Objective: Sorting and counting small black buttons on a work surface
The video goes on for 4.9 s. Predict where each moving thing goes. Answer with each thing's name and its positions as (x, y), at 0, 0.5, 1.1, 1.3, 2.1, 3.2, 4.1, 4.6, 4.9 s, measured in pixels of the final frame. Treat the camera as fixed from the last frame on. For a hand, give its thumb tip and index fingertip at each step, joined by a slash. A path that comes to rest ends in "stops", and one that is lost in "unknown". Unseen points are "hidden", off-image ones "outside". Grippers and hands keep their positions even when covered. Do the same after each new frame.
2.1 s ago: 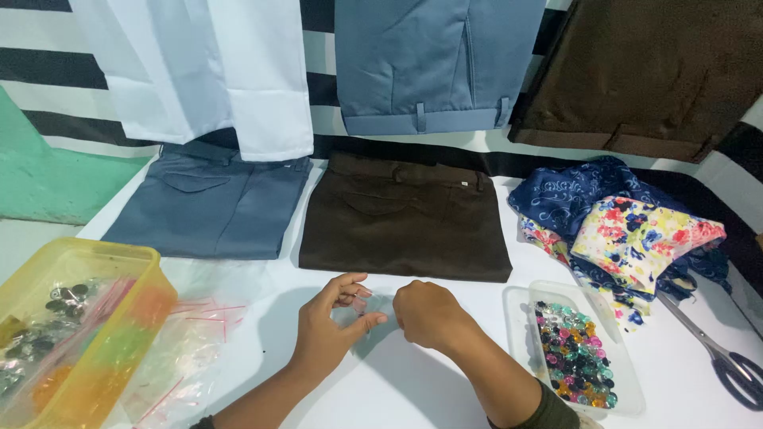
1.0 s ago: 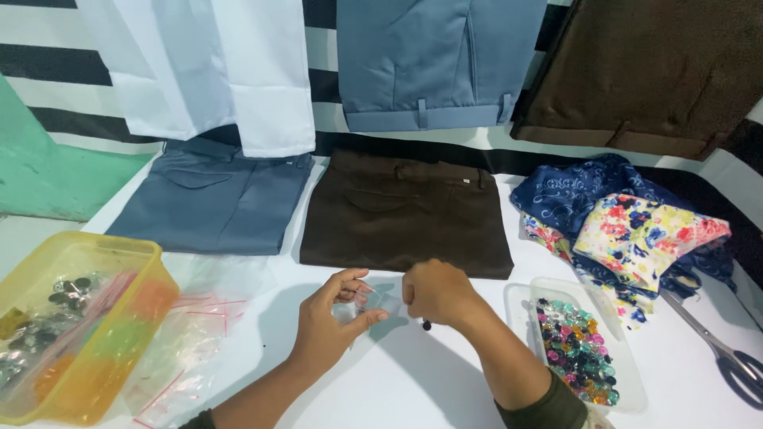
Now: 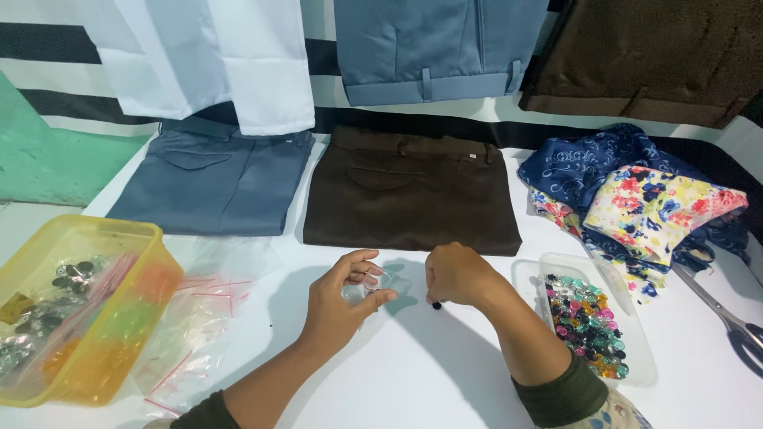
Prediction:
small clear zip bag: (367, 286) (371, 289) (359, 277) (364, 285) (341, 287) (202, 310) (91, 269) (82, 260) hidden
small black button: (436, 306) (436, 306) (438, 308) (410, 278) hidden hidden hidden hidden hidden
left hand: (394, 295)/(377, 258) (400, 301)/(380, 257) (352, 260)/(348, 237) (376, 288)/(358, 239) (366, 278)/(348, 247) (231, 327)/(215, 326) (70, 287)/(64, 285) (65, 294)/(54, 296) (110, 239)/(121, 230)
right hand: (432, 303)/(435, 297) (397, 278)/(390, 274) (449, 316)/(441, 307) (419, 286)/(415, 279) (348, 285)/(350, 291) (219, 273)/(211, 245) (124, 275)/(132, 276) (117, 256)/(117, 248) (278, 249)/(257, 242)

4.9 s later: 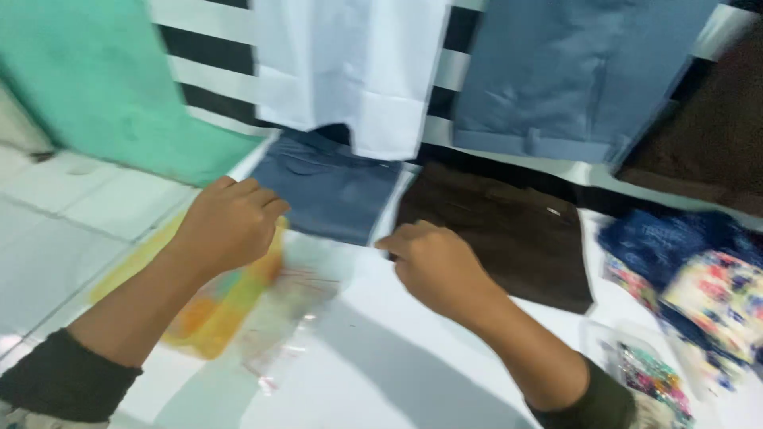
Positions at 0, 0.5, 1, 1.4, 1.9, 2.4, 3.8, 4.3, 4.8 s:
left hand: (266, 219)/(273, 213) (570, 335)/(576, 333) (634, 401)/(634, 392) (639, 393)/(641, 392) (638, 393)/(643, 388) (647, 388)/(648, 381) (500, 342)/(497, 331) (493, 336)/(503, 319) (637, 371)/(649, 366)
right hand: (402, 257)/(382, 247) (694, 347)/(675, 328) (681, 407)/(664, 394) (661, 407)/(654, 392) (660, 404)/(655, 396) (670, 399)/(666, 386) (514, 343)/(517, 335) (526, 345)/(526, 333) (660, 357)/(646, 343)

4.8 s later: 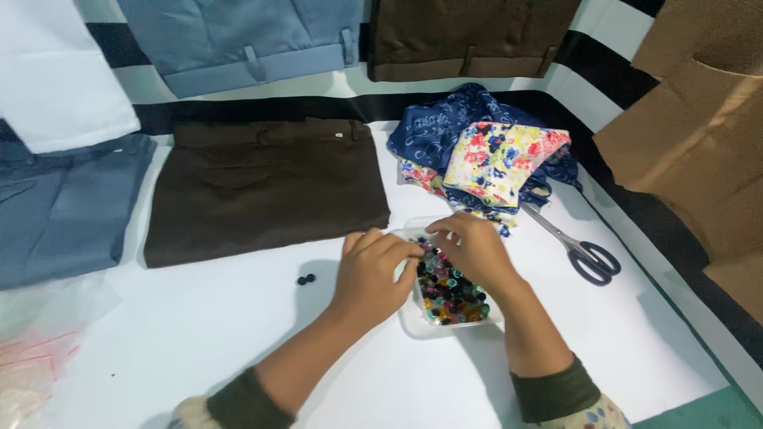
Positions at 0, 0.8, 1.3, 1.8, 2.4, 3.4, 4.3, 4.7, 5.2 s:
left hand: (413, 263)/(419, 255) (414, 245)/(415, 248) (416, 244)/(415, 249) (416, 243)/(414, 252) (427, 238)/(423, 239) (298, 295)/(298, 290) (378, 280)/(381, 269) (424, 271)/(421, 268) (420, 264)/(420, 261)
right hand: (441, 237)/(429, 230) (439, 245)/(430, 236) (441, 243)/(433, 238) (438, 250)/(429, 243) (442, 228)/(439, 222) (316, 289)/(312, 283) (402, 247)/(395, 234) (452, 248)/(442, 242) (443, 260)/(437, 251)

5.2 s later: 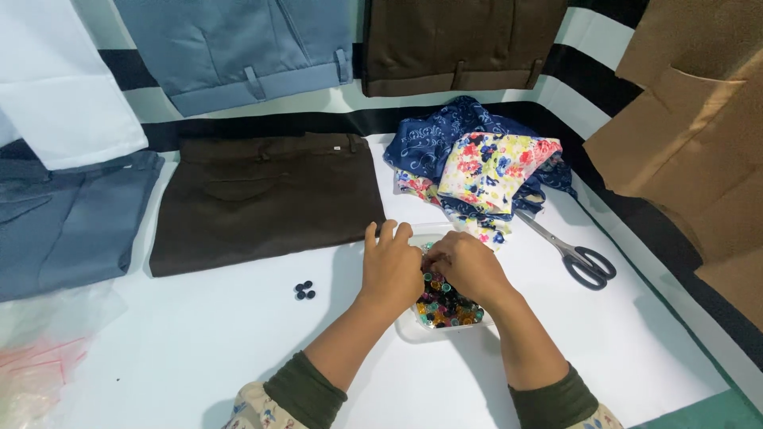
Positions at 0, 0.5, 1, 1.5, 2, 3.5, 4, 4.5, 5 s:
small black button: hidden hidden (400, 252) (287, 312) (301, 305) stops
small black button: hidden hidden hidden hidden hidden hidden hidden (395, 257) (288, 307)
left hand: (412, 271)/(413, 268) (416, 261)/(414, 259) (399, 259)/(393, 255) (286, 318)/(281, 316) (301, 309)/(290, 317) (408, 267)/(409, 260) (408, 261)/(411, 258) (393, 266)/(392, 262) (284, 314)/(291, 304)
right hand: (435, 266)/(430, 258) (442, 247)/(429, 232) (438, 232)/(427, 218) (326, 304)/(310, 291) (317, 307)/(302, 282) (420, 284)/(430, 279) (423, 274)/(428, 261) (432, 241)/(430, 227) (327, 317)/(325, 311)

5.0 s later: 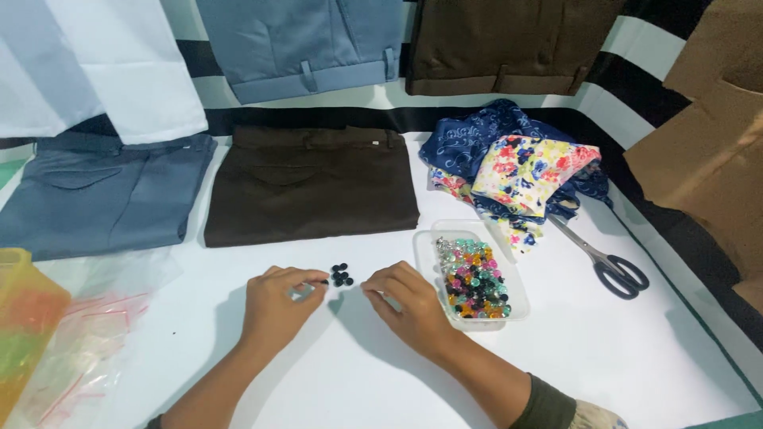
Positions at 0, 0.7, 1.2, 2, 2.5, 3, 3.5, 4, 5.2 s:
small clear zip bag: hidden hidden hidden hidden (104, 344) (104, 342) (129, 316) (235, 226) (274, 258)
left hand: (322, 288)/(329, 280) (331, 298)/(338, 290) (329, 296)/(332, 284) (112, 368)/(98, 324) (96, 351)/(94, 335) (138, 360)/(81, 311) (89, 310)/(90, 306) (223, 227)/(220, 211) (299, 279)/(278, 230)
right hand: (364, 292)/(363, 286) (351, 289)/(350, 286) (353, 277)/(352, 274) (127, 344)/(106, 324) (122, 337)/(122, 335) (104, 319)/(115, 324) (148, 291)/(154, 305) (261, 231)/(255, 245) (286, 255)/(285, 246)

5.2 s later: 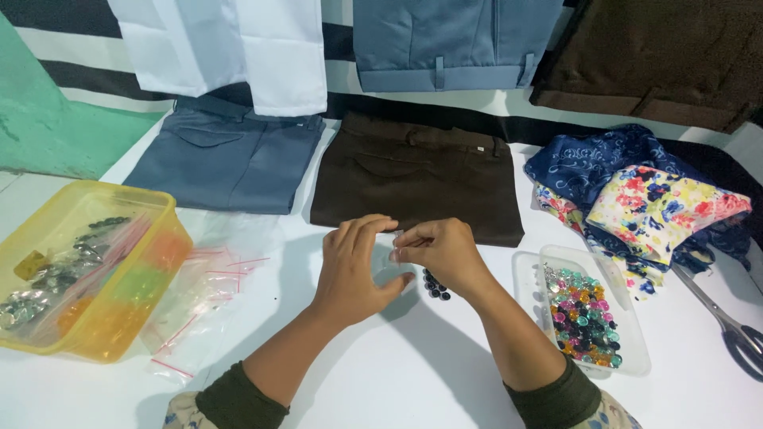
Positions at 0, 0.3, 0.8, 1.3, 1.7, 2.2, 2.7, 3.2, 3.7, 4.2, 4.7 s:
small clear zip bag: (385, 253) (384, 264) (380, 268) (367, 255) (370, 257) (373, 257) (374, 257) (380, 261) (380, 262) (379, 264) (384, 267)
left hand: (404, 278)/(397, 226) (411, 287)/(406, 240) (415, 296)/(404, 250) (400, 270)/(384, 240) (403, 270)/(383, 243) (407, 269)/(383, 244) (406, 269)/(382, 232) (411, 274)/(392, 233) (406, 269)/(392, 237) (409, 273)/(393, 238) (412, 276)/(396, 240)
right hand: (396, 252)/(395, 242) (400, 270)/(402, 256) (399, 275)/(401, 261) (419, 248)/(416, 242) (435, 260)/(432, 264) (427, 261)/(426, 267) (419, 258)/(425, 259) (398, 245)/(400, 245) (427, 274)/(426, 271) (424, 278)/(425, 275) (401, 254)/(408, 248)

